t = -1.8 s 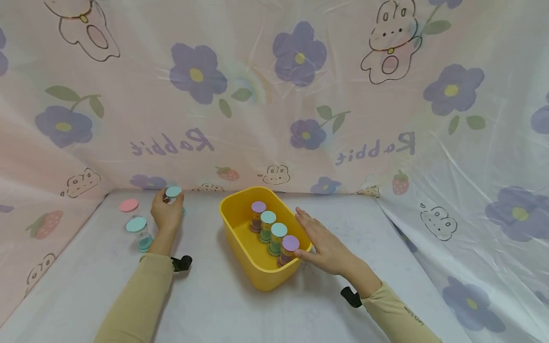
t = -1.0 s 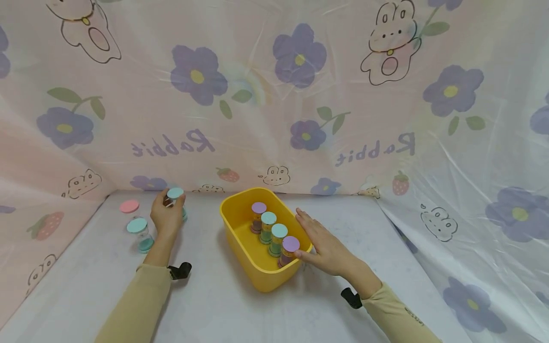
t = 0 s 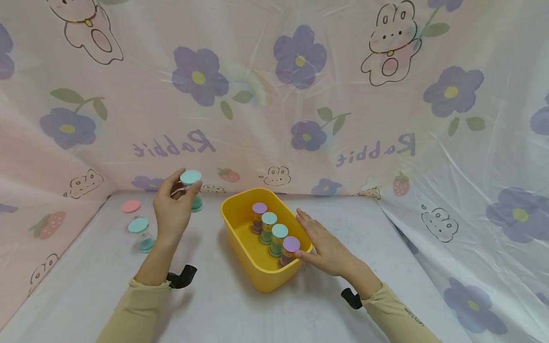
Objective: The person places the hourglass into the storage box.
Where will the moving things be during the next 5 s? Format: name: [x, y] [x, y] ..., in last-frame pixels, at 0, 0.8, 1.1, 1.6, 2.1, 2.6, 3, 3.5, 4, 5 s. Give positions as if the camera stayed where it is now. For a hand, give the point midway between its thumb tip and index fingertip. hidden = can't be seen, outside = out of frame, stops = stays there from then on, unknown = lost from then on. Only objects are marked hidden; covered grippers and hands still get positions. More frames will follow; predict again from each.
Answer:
teal hourglass: [193, 190] [237, 203] [245, 211] [245, 218] [244, 224] stops
left hand: [192, 176] [242, 191] [251, 202] [252, 211] [249, 219] [248, 219] [250, 213] [238, 204] [197, 206] [145, 224]

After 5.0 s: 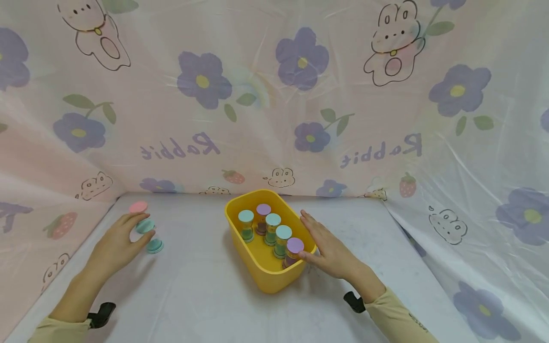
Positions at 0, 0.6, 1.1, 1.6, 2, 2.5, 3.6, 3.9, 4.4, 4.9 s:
teal hourglass: [150, 237] [150, 236] [150, 237] [157, 234] [167, 227] [184, 219] [226, 207] [239, 210] [249, 216] [252, 226]
left hand: [151, 224] [148, 228] [149, 228] [155, 224] [167, 219] [183, 210] [230, 196] [243, 199] [255, 207] [260, 219]

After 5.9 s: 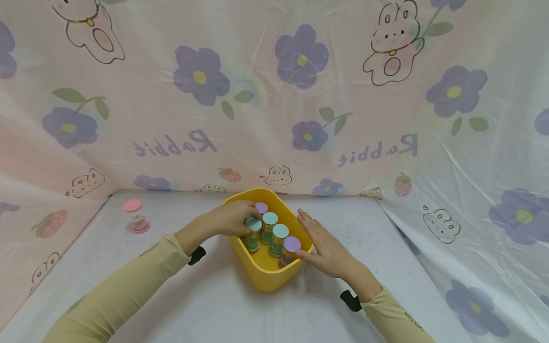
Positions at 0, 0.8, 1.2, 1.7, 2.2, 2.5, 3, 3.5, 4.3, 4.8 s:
left hand: [259, 229] [259, 232] [259, 227] [242, 201] [200, 191] [178, 193] [151, 196] [135, 200] [132, 205] [133, 204]

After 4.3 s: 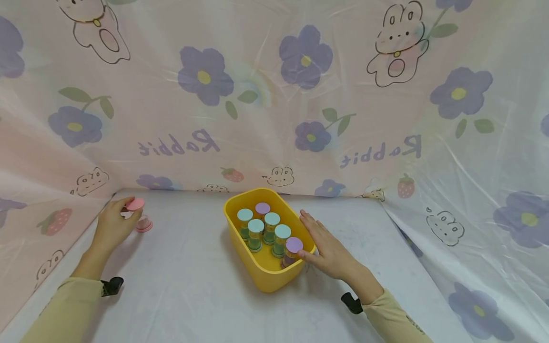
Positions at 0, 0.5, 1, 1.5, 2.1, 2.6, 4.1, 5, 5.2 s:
pink hourglass: [140, 215] [142, 215] [147, 212] [159, 209] [176, 208] [201, 209] [259, 229] [263, 243] [264, 244]
left hand: [136, 204] [137, 203] [143, 203] [156, 198] [178, 195] [202, 196] [266, 220] [270, 239] [271, 239]

